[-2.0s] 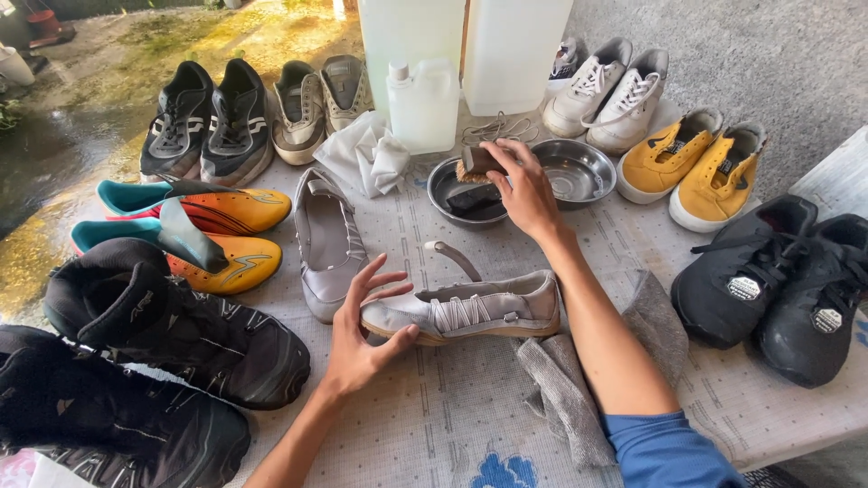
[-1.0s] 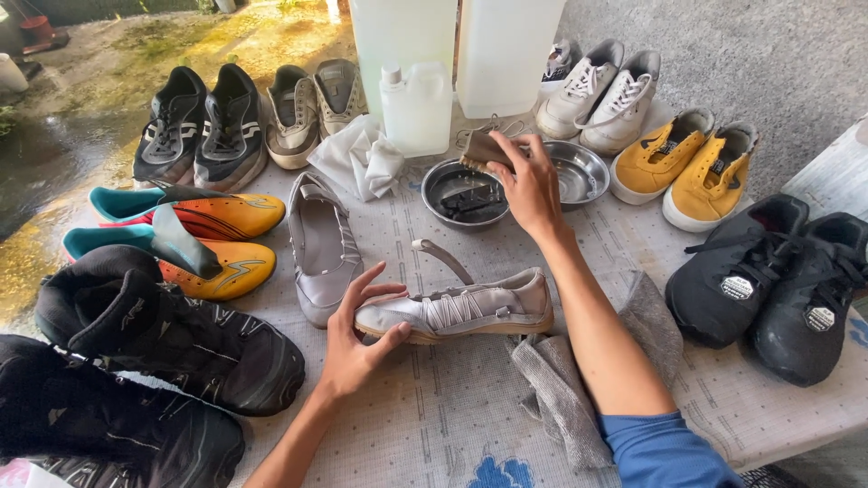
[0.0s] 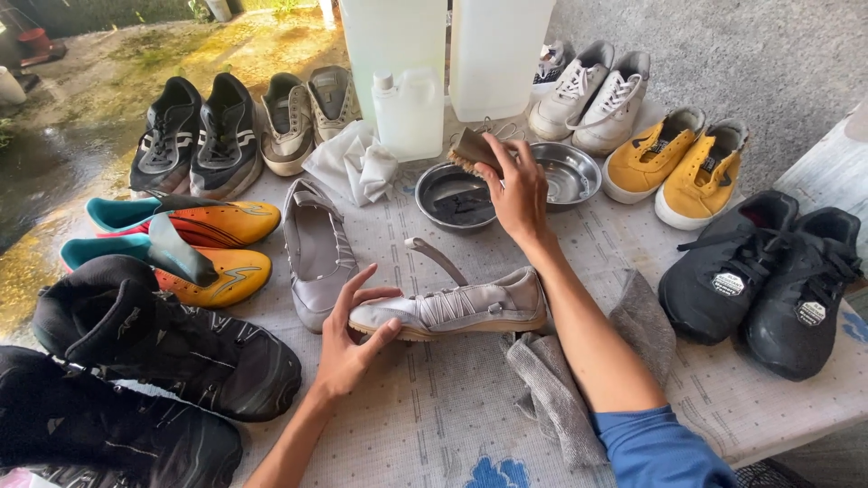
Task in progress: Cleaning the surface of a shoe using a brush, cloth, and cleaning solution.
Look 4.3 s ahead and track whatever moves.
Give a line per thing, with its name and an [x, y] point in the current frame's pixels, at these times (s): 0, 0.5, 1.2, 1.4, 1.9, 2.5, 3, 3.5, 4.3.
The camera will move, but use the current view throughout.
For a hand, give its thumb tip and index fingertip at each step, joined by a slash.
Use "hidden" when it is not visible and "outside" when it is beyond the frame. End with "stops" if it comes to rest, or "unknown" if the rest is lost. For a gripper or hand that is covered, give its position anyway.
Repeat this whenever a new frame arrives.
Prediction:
wooden scrub brush: [475, 152] [466, 151] [463, 155] [459, 116] [473, 125] [471, 140] [463, 139] [455, 163] [466, 147]
right hand: [479, 164]/[484, 136] [470, 161]/[478, 139] [466, 165]/[469, 146] [462, 125]/[468, 101] [472, 132]/[486, 114] [470, 150]/[484, 130] [465, 148]/[477, 126] [457, 176]/[468, 150] [467, 160]/[480, 136]

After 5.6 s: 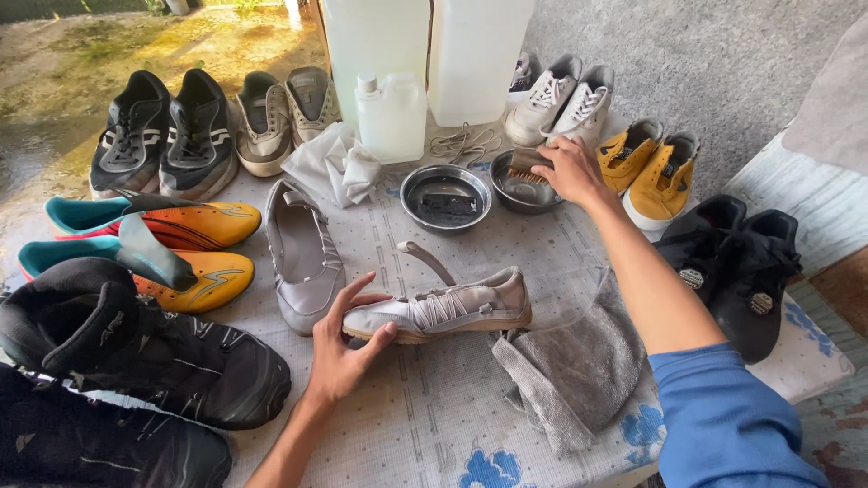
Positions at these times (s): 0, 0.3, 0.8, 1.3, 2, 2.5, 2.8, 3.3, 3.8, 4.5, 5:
wooden scrub brush: [529, 164] [529, 171] [530, 175] [547, 113] [534, 145] [558, 93] [534, 139] [536, 147] [531, 151] [540, 142] [543, 143]
right hand: [533, 169]/[538, 150] [534, 176]/[538, 160] [532, 181]/[539, 159] [552, 123]/[568, 93] [532, 156]/[547, 137] [565, 107]/[578, 89] [540, 150]/[549, 127] [538, 158]/[552, 132] [531, 159]/[544, 142] [543, 150]/[556, 135] [547, 153]/[561, 128]

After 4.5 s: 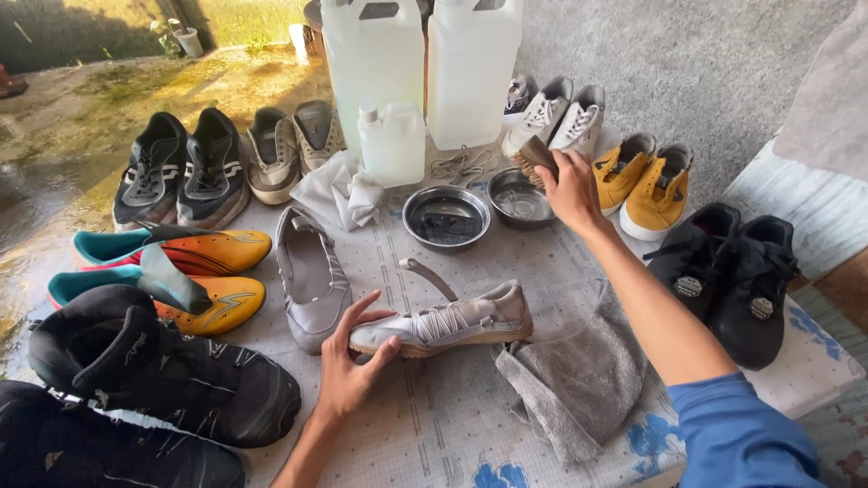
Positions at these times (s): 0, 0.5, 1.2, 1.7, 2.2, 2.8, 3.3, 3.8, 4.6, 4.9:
wooden scrub brush: [534, 160] [538, 161] [531, 185] [530, 167] [539, 176] [570, 108] [530, 172] [569, 123] [543, 156] [537, 166]
right hand: [538, 167]/[549, 152] [542, 170]/[554, 146] [534, 181]/[544, 160] [532, 172]/[543, 151] [543, 181]/[548, 161] [573, 122]/[593, 99] [532, 183]/[543, 164] [572, 134]/[588, 120] [544, 164]/[557, 149] [539, 176]/[547, 153]

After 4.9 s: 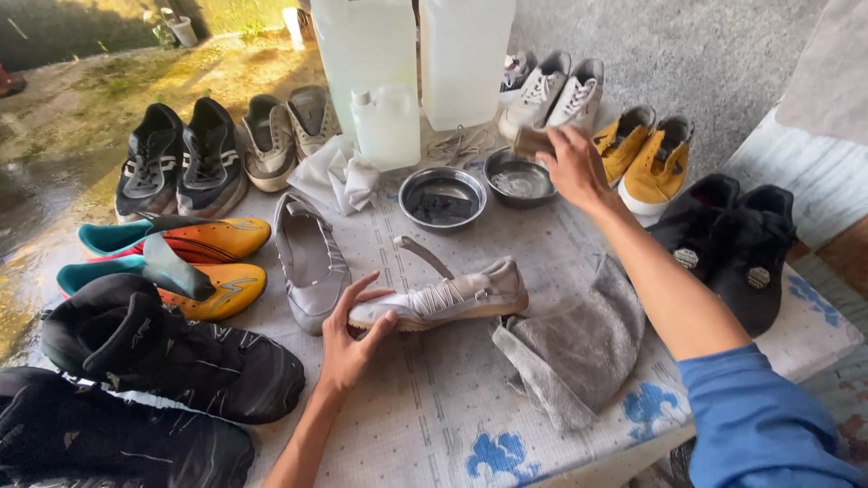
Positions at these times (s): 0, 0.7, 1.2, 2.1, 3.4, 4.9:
wooden scrub brush: [534, 144] [519, 152] [521, 201] [530, 140] [481, 248] [493, 242]
light grey strap shoe: [442, 298] [441, 297] [421, 280] [423, 287] stops
left hand: [397, 316]/[381, 271] [391, 311]/[381, 270] [373, 303]/[352, 268] [382, 309]/[363, 274] [393, 316]/[383, 283] [395, 316]/[383, 284]
right hand: [536, 154]/[544, 130] [527, 161]/[534, 133] [534, 216]/[530, 172] [517, 139]/[526, 124] [472, 268]/[489, 230] [490, 256]/[499, 220]

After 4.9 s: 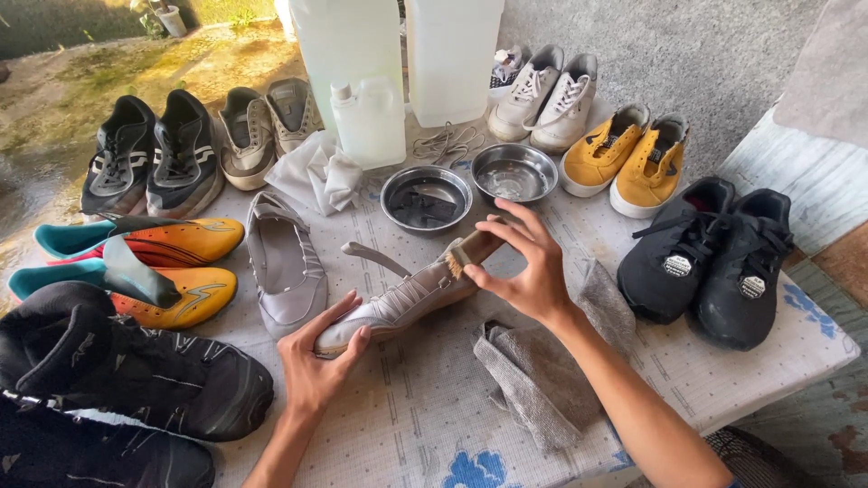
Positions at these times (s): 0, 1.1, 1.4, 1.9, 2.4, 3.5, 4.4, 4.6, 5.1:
wooden scrub brush: [472, 249] [498, 242] [497, 242] [482, 253] [494, 245] [481, 260] [470, 264] [500, 237] [460, 263]
right hand: [469, 265]/[478, 226] [485, 257]/[502, 225] [481, 261]/[504, 225] [472, 273]/[486, 233] [487, 262]/[496, 226] [481, 283]/[485, 237] [466, 286]/[475, 240] [483, 257]/[505, 220] [460, 286]/[468, 240]

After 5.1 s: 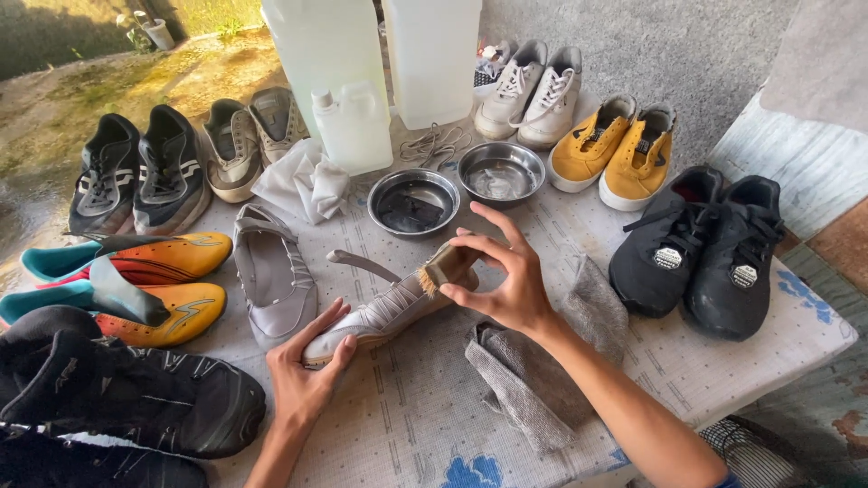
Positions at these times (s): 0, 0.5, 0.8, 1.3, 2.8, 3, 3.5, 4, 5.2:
wooden scrub brush: [446, 267] [470, 246] [439, 272] [429, 279] [443, 268] [460, 253] [447, 270] [474, 248] [452, 259]
left hand: [355, 337]/[339, 298] [355, 338]/[340, 300] [359, 339]/[342, 302] [362, 341]/[345, 305] [371, 345]/[353, 307] [373, 344]/[352, 306] [369, 340]/[348, 303] stops
right hand: [447, 290]/[453, 243] [457, 264]/[475, 226] [428, 301]/[445, 246] [420, 308]/[436, 254] [428, 292]/[440, 249] [448, 273]/[469, 229] [433, 298]/[447, 250] [463, 266]/[479, 229] [439, 281]/[456, 235]

